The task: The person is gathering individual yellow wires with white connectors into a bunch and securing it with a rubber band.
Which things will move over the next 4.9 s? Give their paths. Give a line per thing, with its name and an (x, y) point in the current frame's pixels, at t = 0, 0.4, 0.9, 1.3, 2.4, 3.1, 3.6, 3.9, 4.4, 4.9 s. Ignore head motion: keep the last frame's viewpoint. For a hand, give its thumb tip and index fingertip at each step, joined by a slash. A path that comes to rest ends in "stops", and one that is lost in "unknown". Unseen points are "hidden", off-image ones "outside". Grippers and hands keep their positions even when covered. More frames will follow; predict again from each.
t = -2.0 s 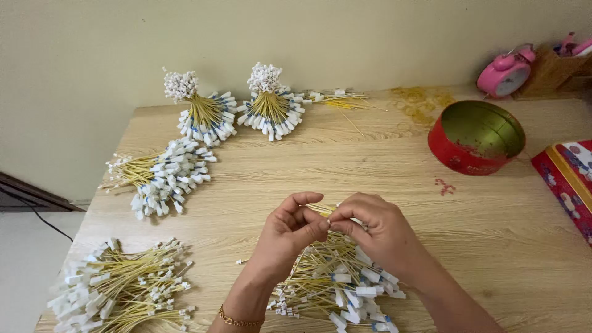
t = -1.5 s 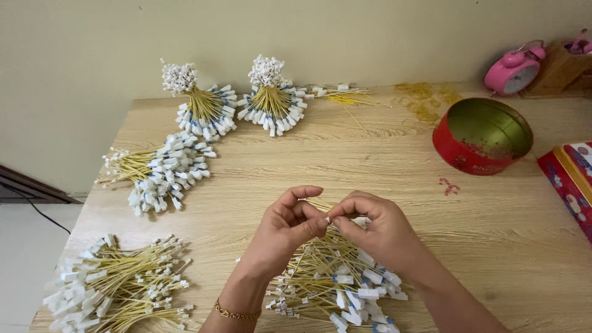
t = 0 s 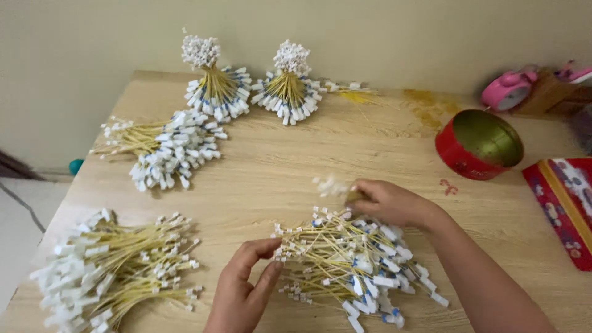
bunch of yellow wires with white connectors: (352, 194) (402, 137) (357, 152) (349, 153) (246, 212) (223, 275) (239, 273) (234, 276) (240, 272) (245, 279)
small bunch of yellow wires with white connectors: hidden hidden hidden hidden hidden hidden hidden (363, 185) (390, 177) (382, 204)
left hand: (279, 265)/(277, 244) (278, 265)/(276, 243) (321, 246)/(318, 228) (321, 191)/(309, 162) (235, 178)/(243, 169) (214, 250)/(221, 239) (233, 250)/(241, 238) (231, 252)/(238, 241) (236, 251)/(246, 240) (239, 254)/(250, 245)
right hand: (350, 211)/(358, 207) (391, 138)/(381, 131) (351, 144)/(348, 141) (346, 137)/(336, 138) (355, 159)/(352, 161) (369, 233)/(387, 227) (367, 251)/(353, 223) (358, 191)/(357, 185) (373, 171)/(374, 154) (375, 220)/(388, 212)

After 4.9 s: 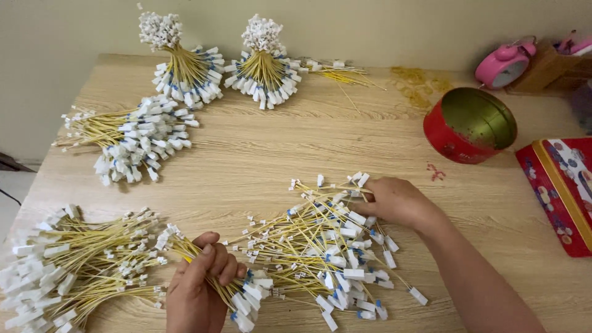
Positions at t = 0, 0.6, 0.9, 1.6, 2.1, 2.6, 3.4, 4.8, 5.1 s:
small bunch of yellow wires with white connectors: (361, 192) (358, 164) (340, 182) (389, 157) (333, 197) (346, 154) (322, 186) (425, 252) (426, 226)
left hand: (205, 246)/(216, 237) (205, 252)/(215, 241) (202, 254)/(211, 242) (206, 252)/(216, 240) (206, 257)/(216, 244) (205, 256)/(216, 245) (208, 257)/(218, 246) (218, 256)/(229, 242) (220, 258)/(231, 244)
right hand: (352, 209)/(367, 200) (348, 172)/(356, 164) (336, 185)/(342, 186) (374, 156)/(392, 160) (324, 210)/(331, 196) (341, 160)/(355, 168) (317, 191)/(323, 196) (417, 256)/(426, 257) (412, 228)/(425, 235)

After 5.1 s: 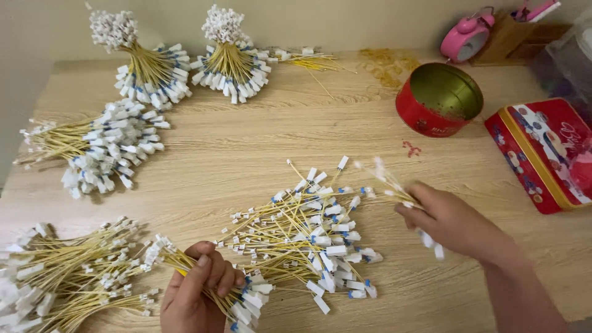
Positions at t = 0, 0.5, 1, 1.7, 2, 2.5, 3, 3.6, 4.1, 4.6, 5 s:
bunch of yellow wires with white connectors: (204, 280) (198, 273) (193, 257) (190, 237) (212, 169) (231, 102) (263, 132) (248, 150) (125, 269) (168, 280) (165, 282)
small bunch of yellow wires with white connectors: (407, 203) (351, 163) (340, 93) (323, 109) (323, 108) (303, 129) (285, 101) (259, 122) hidden hidden hidden
small bunch of yellow wires with white connectors: hidden hidden hidden hidden hidden hidden hidden hidden hidden (316, 151) (301, 175)
left hand: (202, 261)/(212, 245) (198, 259)/(209, 241) (214, 255)/(217, 242) (216, 236)/(221, 222) (222, 139)/(240, 135) (258, 81)/(269, 94) (274, 126)/(280, 130) (249, 144)/(250, 124) (89, 250)/(114, 243) (142, 260)/(161, 258) (142, 260)/(164, 258)
right hand: (394, 208)/(407, 213) (343, 167)/(356, 171) (333, 89)/(327, 89) (313, 91)/(309, 99) (317, 89)/(312, 97) (284, 125)/(293, 124) (269, 91)/(247, 77) (241, 128)/(224, 96) (302, 207)/(289, 192) (328, 150)/(321, 141) (288, 194)/(303, 189)

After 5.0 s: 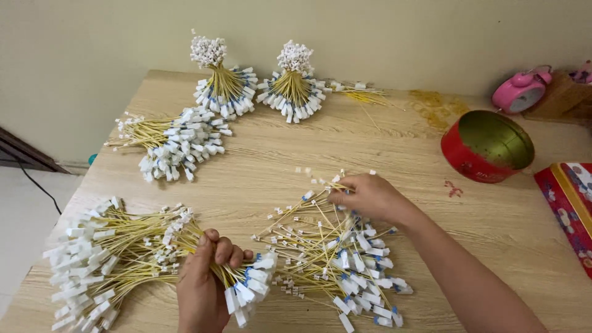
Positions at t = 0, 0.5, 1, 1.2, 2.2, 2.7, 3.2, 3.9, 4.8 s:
bunch of yellow wires with white connectors: (215, 259) (213, 261) (259, 237) (303, 213) (221, 263) (214, 273) (216, 269) (224, 273) (223, 282)
small bunch of yellow wires with white connectors: (340, 189) (377, 146) (393, 153) (405, 151) (416, 174) (361, 190) (357, 197) (380, 218) (372, 225)
left hand: (200, 236)/(217, 239) (199, 238)/(216, 237) (274, 236)/(277, 236) (314, 215)/(309, 215) (231, 251)/(240, 249) (223, 257)/(233, 256) (227, 259)/(236, 256) (232, 261)/(242, 259) (234, 272)/(246, 268)
right hand: (326, 203)/(339, 203) (372, 149)/(361, 147) (388, 142)/(375, 142) (404, 133)/(390, 137) (410, 181)/(400, 172) (365, 191)/(357, 187) (344, 202)/(361, 201) (379, 229)/(380, 214) (375, 232)/(383, 240)

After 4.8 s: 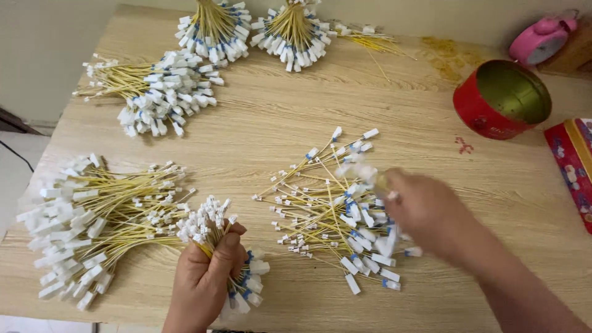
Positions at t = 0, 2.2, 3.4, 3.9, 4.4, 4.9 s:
bunch of yellow wires with white connectors: (220, 250) hidden (310, 207) (211, 234) (226, 244) (232, 245)
small bunch of yellow wires with white connectors: (379, 190) (437, 102) hidden hidden hidden hidden
right hand: (382, 197)/(390, 205) (433, 75)/(420, 83) (368, 139)/(356, 72) (415, 130)/(404, 121) (364, 147)/(351, 136) (347, 134)/(345, 129)

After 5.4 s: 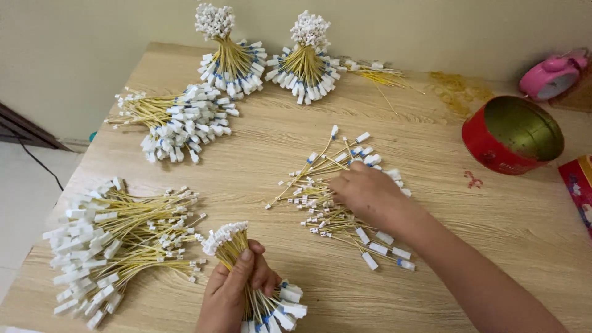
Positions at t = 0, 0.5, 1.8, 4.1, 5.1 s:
bunch of yellow wires with white connectors: (248, 274) (249, 280) (249, 276) (248, 212) (313, 149)
small bunch of yellow wires with white connectors: hidden hidden (361, 172) (405, 116) (379, 128)
left hand: (246, 251)/(263, 251) (249, 255)/(266, 254) (250, 261)/(265, 257) (263, 188)/(268, 192) (333, 137)/(336, 154)
right hand: (336, 201)/(341, 197) (319, 218)/(327, 208) (349, 177)/(369, 172) (407, 98)/(399, 96) (362, 119)/(356, 122)

